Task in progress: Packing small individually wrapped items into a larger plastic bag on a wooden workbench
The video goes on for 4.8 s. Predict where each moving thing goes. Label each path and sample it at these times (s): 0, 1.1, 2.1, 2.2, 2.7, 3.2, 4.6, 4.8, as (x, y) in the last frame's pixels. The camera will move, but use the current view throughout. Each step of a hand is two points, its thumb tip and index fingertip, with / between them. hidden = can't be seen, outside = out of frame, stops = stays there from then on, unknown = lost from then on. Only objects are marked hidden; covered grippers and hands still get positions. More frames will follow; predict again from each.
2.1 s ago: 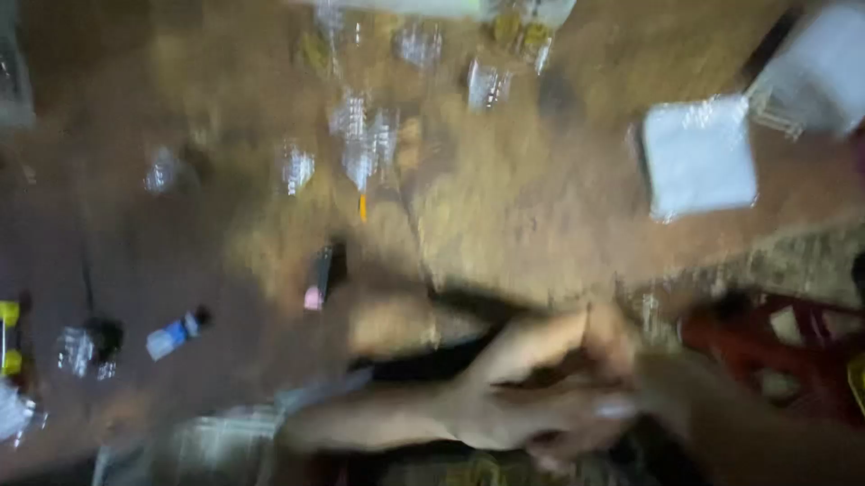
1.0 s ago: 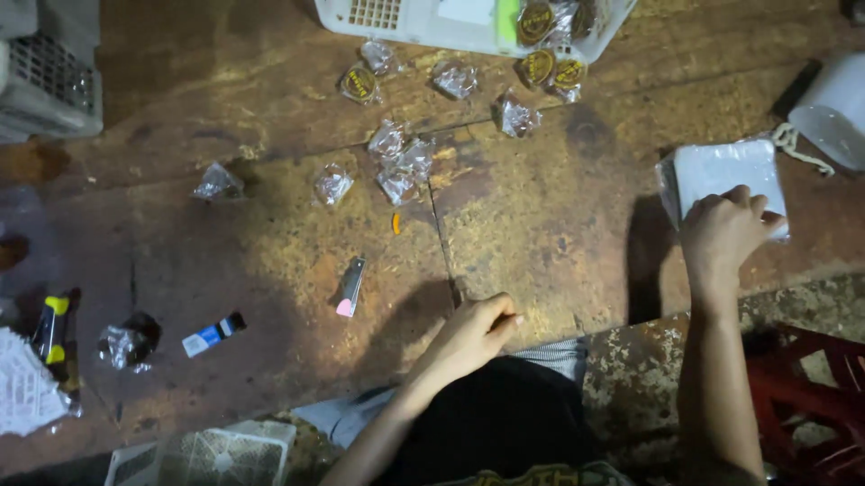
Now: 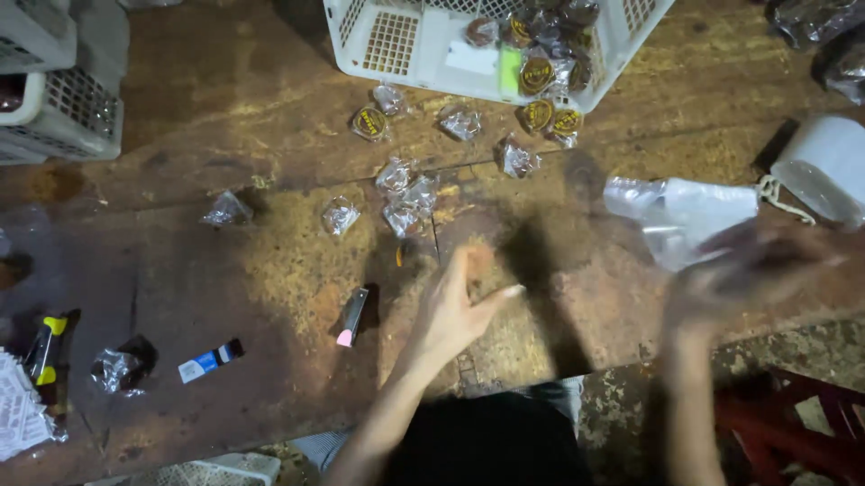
clear plastic bag: (703, 246) (523, 214) (745, 203) (719, 208) (665, 221) (840, 275) (710, 261) (582, 274)
left hand: (518, 293)/(485, 260) (371, 182)/(364, 177) (589, 57)/(586, 49) (597, 68)/(593, 30) (597, 82)/(574, 67) (572, 65)/(573, 46) (498, 198)/(489, 180) (541, 295)/(518, 273)
right hand: (771, 229)/(808, 246) (619, 188)/(625, 215) (714, 306)/(720, 315) (703, 306)/(703, 307) (668, 298)/(657, 300) (829, 321)/(812, 325) (670, 272)/(664, 288) (526, 286)/(534, 289)

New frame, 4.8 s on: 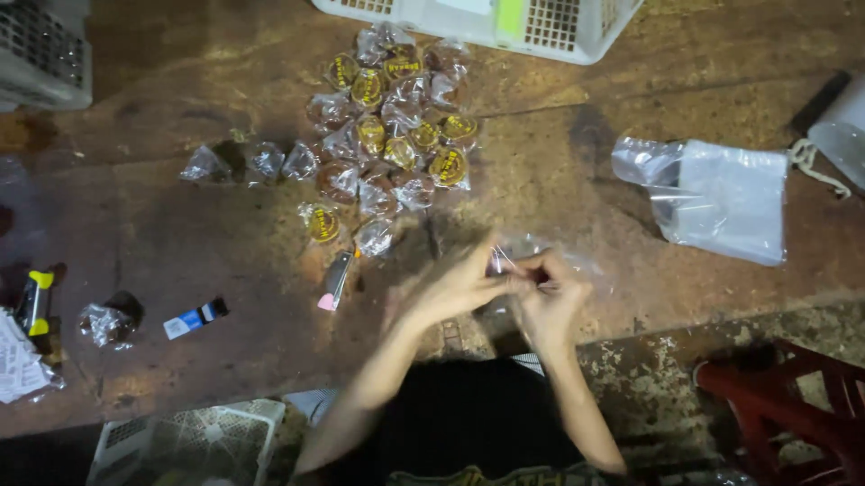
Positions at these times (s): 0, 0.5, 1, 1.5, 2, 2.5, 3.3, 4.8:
clear plastic bag: (541, 270) (494, 306) (550, 177) (542, 204) (558, 211) (563, 210) (502, 223) (531, 220)
wrapped brown disc with yellow label: (447, 167) (447, 167) (447, 167) (458, 149) (468, 129) (470, 177) (472, 266) (502, 265)
left hand: (524, 276)/(503, 250) (468, 264)/(457, 252) (441, 212)/(432, 189) (439, 163)/(444, 136) (471, 128)/(468, 101) (470, 166)/(463, 126) (489, 293)/(468, 220) (511, 265)/(491, 239)
right hand: (513, 263)/(521, 267) (542, 276)/(538, 267) (511, 243)/(518, 247) (516, 256)/(514, 254) (542, 259)/(542, 250) (550, 255)/(549, 249) (502, 259)/(504, 254) (611, 207)/(590, 195)

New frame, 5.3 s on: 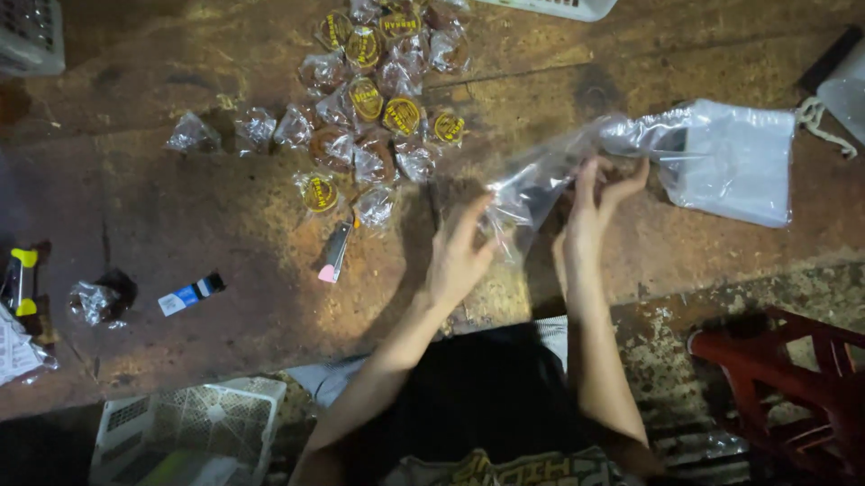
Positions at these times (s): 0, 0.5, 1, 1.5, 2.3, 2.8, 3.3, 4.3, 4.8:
clear plastic bag: (543, 186) (532, 182) (523, 165) (526, 165) (517, 157) (501, 162) stops
wrapped brown disc with yellow label: (503, 216) (478, 199) (483, 195) (493, 185) (484, 173) (480, 164) stops
wrapped brown disc with yellow label: (374, 159) (374, 159) (374, 159) (374, 159) (374, 159) (351, 150) (326, 140) (445, 238) (419, 222)
left hand: (506, 233)/(497, 201) (492, 205)/(454, 181) (491, 196)/(472, 199) (495, 219)/(504, 192) (495, 206)/(500, 167) (411, 195)/(407, 156) (320, 151)/(304, 124) (440, 251)/(424, 211) (421, 239)/(419, 204)
right hand: (583, 167)/(644, 159) (491, 264)/(496, 262) (502, 255)/(522, 239) (513, 257)/(518, 252) (502, 249)/(514, 245) (506, 249)/(509, 251) (506, 244)/(510, 249) (483, 219)/(487, 212) (489, 218)/(490, 214)

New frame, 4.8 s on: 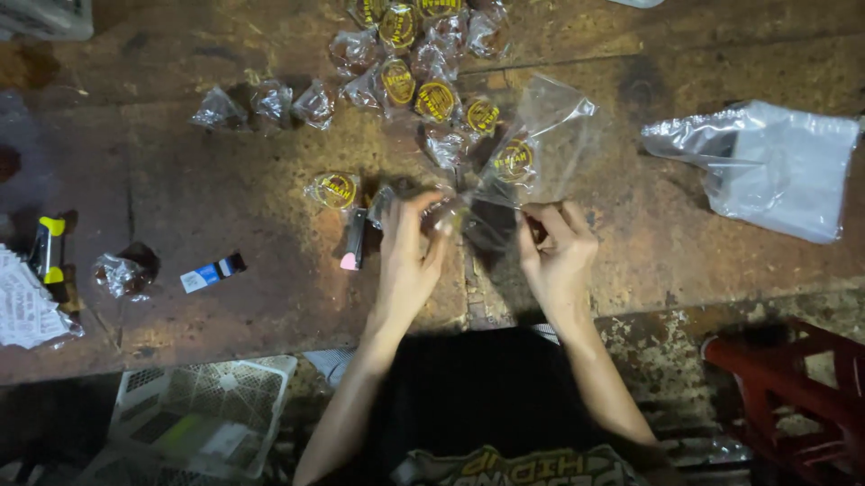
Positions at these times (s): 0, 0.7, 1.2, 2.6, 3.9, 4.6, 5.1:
clear plastic bag: (530, 155) (537, 157) (514, 168) (540, 163) (535, 171) stops
wrapped brown disc with yellow label: (512, 159) (512, 164) (493, 175) (550, 114) stops
wrapped brown disc with yellow label: (443, 216) (518, 218) (535, 199) (591, 131) stops
wrapped brown disc with yellow label: (445, 146) (445, 146) (445, 146) (445, 146) (471, 134) (502, 243) (539, 167)
left hand: (444, 233)/(445, 198) (516, 216)/(470, 154) (529, 201)/(491, 159) (561, 200)/(571, 171) (471, 143)/(455, 135) (515, 265)/(506, 230) (541, 187)/(524, 159)
right hand: (517, 217)/(518, 213) (550, 179)/(534, 159) (514, 243)/(564, 207) (524, 279)/(532, 285) (538, 263)/(559, 233) (521, 249)/(536, 243) (515, 256)/(523, 253)

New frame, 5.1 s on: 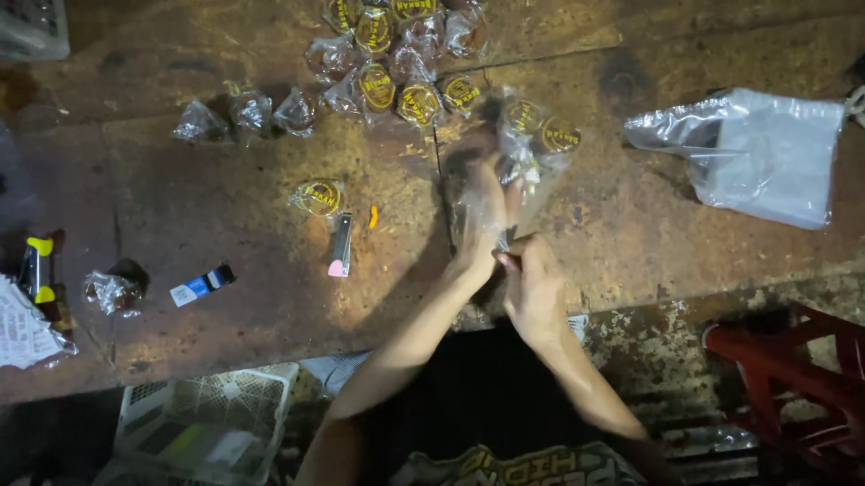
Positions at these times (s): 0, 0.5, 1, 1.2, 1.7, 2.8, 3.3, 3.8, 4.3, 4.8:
clear plastic bag: (516, 169) (501, 176) (501, 174) (498, 178) (496, 179) (516, 166) (511, 167) (513, 169) (516, 169) (525, 170)
wrapped brown disc with yellow label: (516, 165) (506, 151) (508, 152) stops
wrapped brown disc with yellow label: (377, 86) (377, 86) (377, 86) (367, 72) (325, 60) (470, 275) (488, 235) (489, 230) (498, 224) (518, 219)
wrapped brown disc with yellow label: (419, 104) (419, 104) (419, 104) (417, 100) (374, 89) hidden hidden hidden hidden hidden
left hand: (523, 184)/(504, 157) (510, 162)/(476, 148) (523, 210)/(516, 198) (425, 111)/(430, 108) (338, 82)/(319, 75) (478, 276)/(476, 242) (424, 234)/(416, 222) (395, 214)/(381, 208) (478, 245)/(451, 234) (504, 232)/(487, 224)
right hand: (499, 255)/(507, 252) (528, 132)/(539, 97) (499, 140)/(516, 88) (502, 141)/(516, 90) (498, 140)/(516, 91) (501, 253)/(505, 248) (509, 250)/(508, 248) (501, 250)/(499, 247) (494, 259)/(513, 248) (504, 259)/(509, 266)

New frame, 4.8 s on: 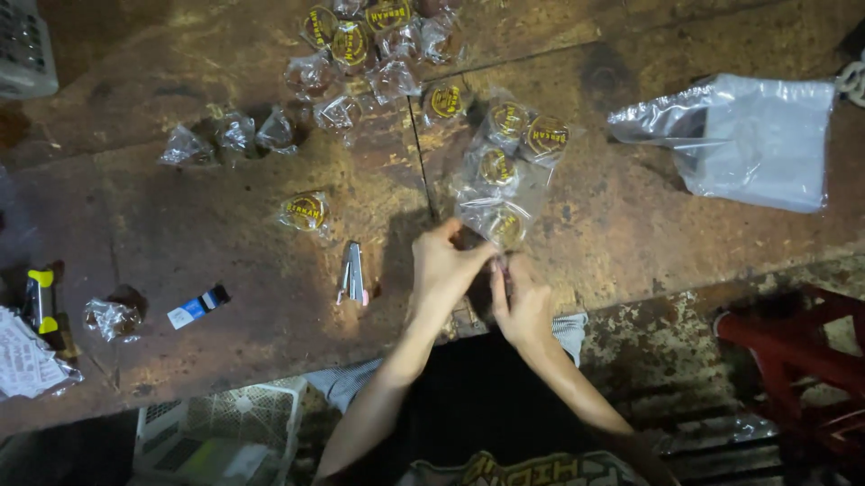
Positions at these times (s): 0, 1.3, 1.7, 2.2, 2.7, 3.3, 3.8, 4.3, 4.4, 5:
wrapped brown disc with yellow label: (504, 225) (492, 206) (493, 187) (500, 190) (511, 200) (512, 204) (516, 199) (507, 193) stops
left hand: (490, 239)/(474, 232) (505, 208)/(470, 174) (518, 215)/(476, 162) (525, 216)/(487, 150) (520, 211)/(488, 177) (528, 224)/(511, 188) (530, 224)/(512, 187) (530, 212)/(482, 155) (530, 209)/(494, 155) (520, 222)/(505, 181)
right hand: (492, 266)/(498, 272) (514, 164)/(517, 111) (504, 166)/(488, 130) (505, 168)/(490, 128) (530, 149)/(528, 102) (517, 162)/(508, 118) (519, 161)/(510, 117) (511, 165)/(504, 120) stops

